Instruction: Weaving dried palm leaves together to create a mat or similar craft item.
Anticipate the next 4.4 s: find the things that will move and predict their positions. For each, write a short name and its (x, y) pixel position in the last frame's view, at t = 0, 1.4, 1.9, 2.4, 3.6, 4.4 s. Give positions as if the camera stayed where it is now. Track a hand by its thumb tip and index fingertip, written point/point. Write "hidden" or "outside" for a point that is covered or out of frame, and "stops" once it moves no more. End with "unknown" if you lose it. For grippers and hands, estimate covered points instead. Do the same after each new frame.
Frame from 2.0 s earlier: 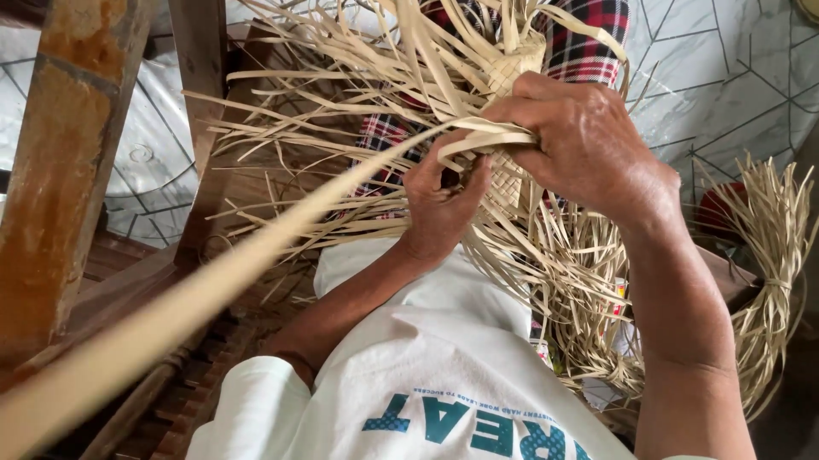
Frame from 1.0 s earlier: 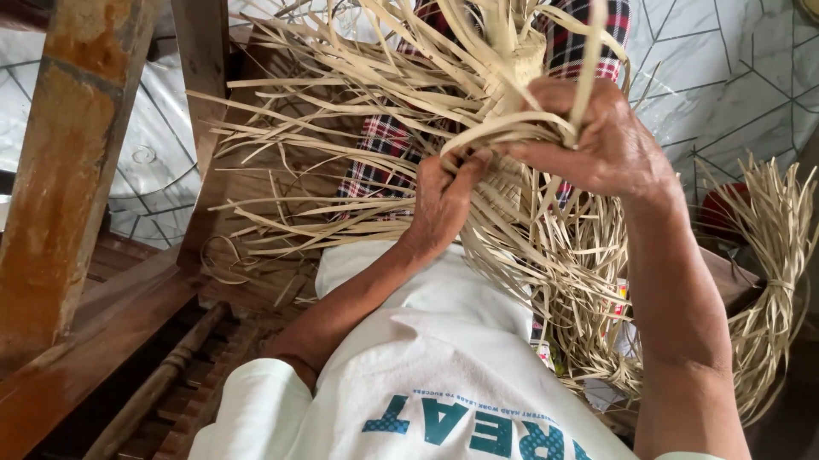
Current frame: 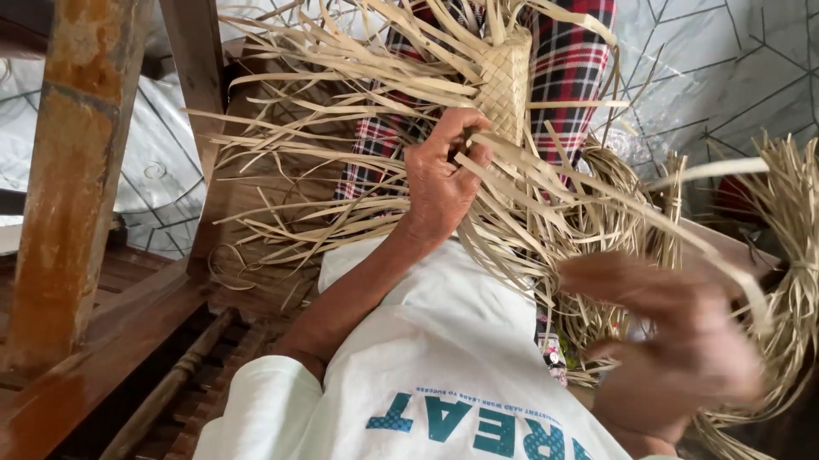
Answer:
partly woven palm leaf piece with loose strips: (502, 112) (507, 129) (497, 111) (505, 114) (502, 125) (498, 121)
left hand: (495, 141)/(489, 126) outside (444, 140)/(440, 159) (476, 153)/(470, 173) (477, 163)/(488, 166) (483, 154)/(488, 144)
right hand: (584, 360)/(569, 297) (457, 215)/(516, 147) (451, 218)/(509, 135) (454, 212)/(517, 135) (462, 221)/(522, 157) (463, 221)/(516, 155)

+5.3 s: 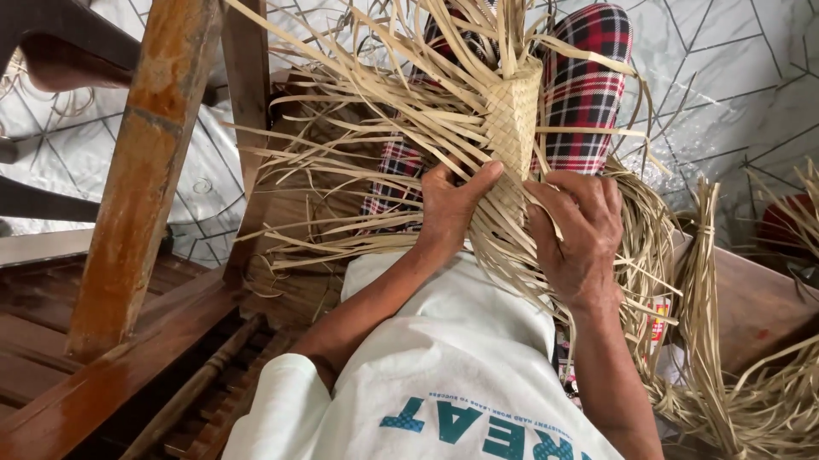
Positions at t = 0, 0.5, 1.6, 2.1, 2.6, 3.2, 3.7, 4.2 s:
partly woven palm leaf piece with loose strips: (509, 141) (504, 133) stops
left hand: (508, 167)/(497, 158) (500, 169)/(492, 148) (495, 168)/(478, 152) (499, 172)/(489, 156) (496, 166)/(482, 157) (501, 173)/(488, 156) (498, 173)/(493, 163) (496, 178)/(493, 173)
right hand: (529, 203)/(524, 185) (506, 143)/(487, 137) (501, 147)/(491, 144) (502, 145)/(494, 145) (506, 147)/(486, 148) (500, 141)/(480, 147) (508, 162)/(501, 153) (497, 149)/(501, 149)

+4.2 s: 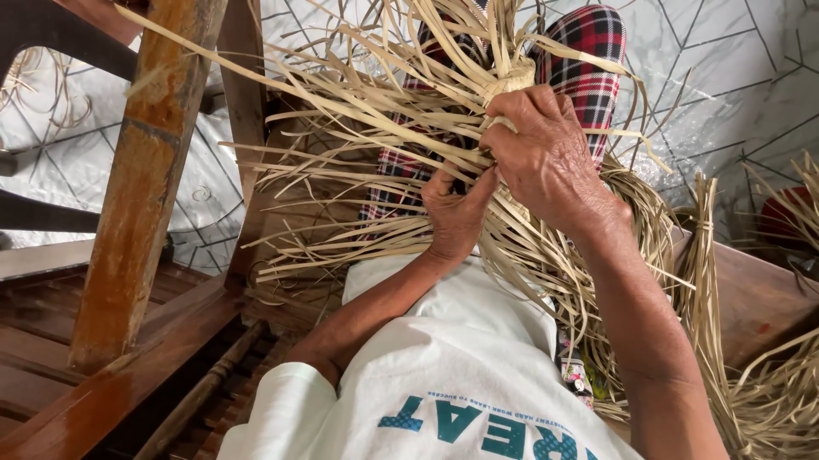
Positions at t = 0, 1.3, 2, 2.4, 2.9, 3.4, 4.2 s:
partly woven palm leaf piece with loose strips: (499, 123) (521, 132) (503, 122) (516, 121) (546, 141) (558, 135) (488, 153)
left hand: (493, 173)/(489, 168) (507, 168)/(479, 126) (466, 149)/(449, 122) (493, 119)/(487, 122) (515, 165)/(526, 170) (513, 187)/(527, 174) (436, 204)/(437, 182)
right hand: (492, 144)/(495, 144) (420, 261)/(403, 247) (499, 192)/(549, 128) (492, 217)/(540, 151) (476, 231)/(484, 195) (541, 229)/(567, 169) (710, 171)/(658, 123)

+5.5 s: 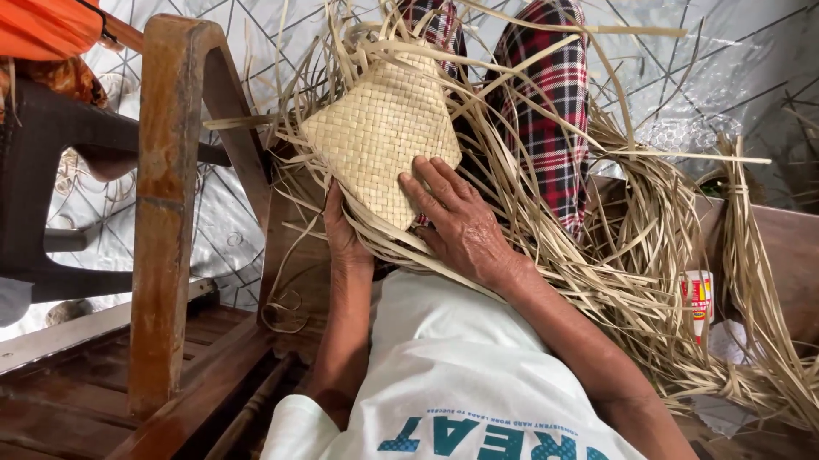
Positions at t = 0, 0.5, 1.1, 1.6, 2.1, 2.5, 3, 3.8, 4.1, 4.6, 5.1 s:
partly woven palm leaf piece with loose strips: (386, 138) (391, 137) (388, 137) (399, 134) (439, 131) (403, 120) (452, 108) (506, 131) (518, 133) (527, 134) (506, 134)
left hand: (335, 183)/(345, 164) (346, 184)/(354, 167) (343, 183)/(352, 167) (351, 179)/(358, 166) (409, 174)/(410, 170) (343, 145)/(344, 147) (417, 144)/(412, 136) (498, 146)/(503, 147) (515, 149)/(516, 131) (516, 159)/(527, 126) (495, 157)/(505, 168)
right hand: (419, 227)/(400, 178) (413, 194)/(411, 143) (418, 194)/(410, 156) (445, 166)/(461, 120) (471, 177)/(471, 136) (526, 190)/(534, 146) (544, 247)/(534, 198) (450, 231)/(533, 149) (454, 224)/(541, 149) (509, 210)/(562, 145) (456, 211)/(550, 128)

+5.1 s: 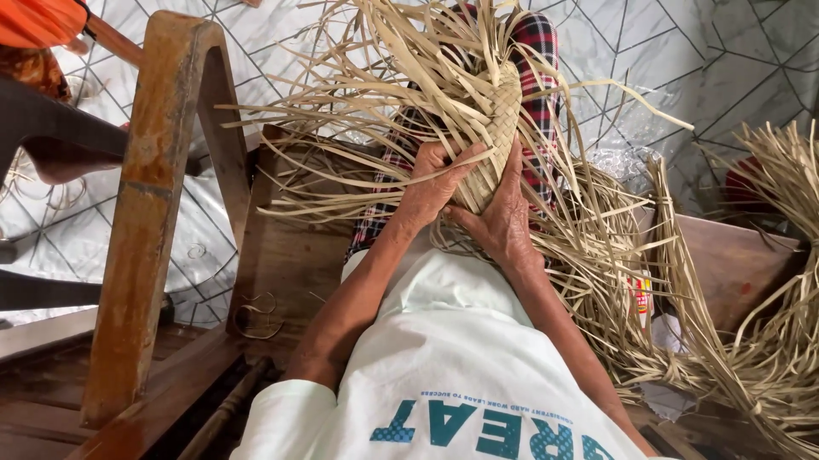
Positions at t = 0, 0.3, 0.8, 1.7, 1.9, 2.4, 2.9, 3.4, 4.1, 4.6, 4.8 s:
partly woven palm leaf piece with loose strips: (489, 132) (479, 133) (484, 130) (483, 126) (479, 129) (474, 128) stops
left hand: (481, 149)/(488, 161) (446, 137)/(438, 179) (479, 256)/(460, 261) (480, 152)/(460, 153) (465, 152)/(455, 156) (443, 164)/(433, 166) (449, 172)/(444, 177) (446, 176)/(442, 186) (444, 178)/(446, 179) (443, 180)/(440, 186) (442, 180)/(439, 186)
right hand: (442, 204)/(525, 129) (435, 202)/(509, 129) (437, 195)/(512, 132) (433, 197)/(505, 131) (427, 193)/(502, 122) (425, 194)/(495, 124) (428, 203)/(495, 131) (458, 159)/(506, 78) (454, 142)/(469, 89) (452, 140)/(467, 93) (459, 137)/(467, 93)

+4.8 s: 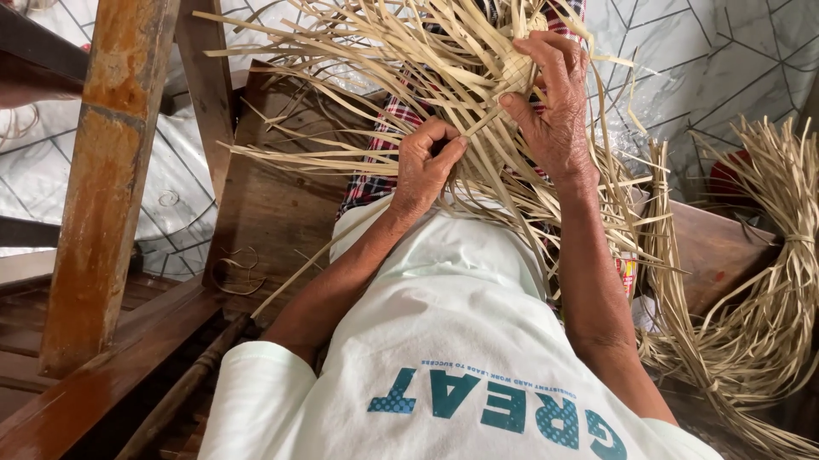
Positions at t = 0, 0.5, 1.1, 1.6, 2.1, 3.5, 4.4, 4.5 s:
left hand: (464, 144)/(461, 150) (464, 141)/(459, 149) (459, 140)/(466, 155) (472, 147)/(476, 148) (475, 143)/(478, 151) (467, 137)/(471, 152) (457, 132)/(464, 136) (460, 133)/(467, 139)
right hand: (495, 96)/(515, 43) (525, 87)/(522, 74) (437, 155)/(446, 160) (470, 215)/(487, 217) (473, 206)/(487, 206) (615, 292)/(618, 238) (494, 163)/(490, 170) (492, 166)/(488, 176)

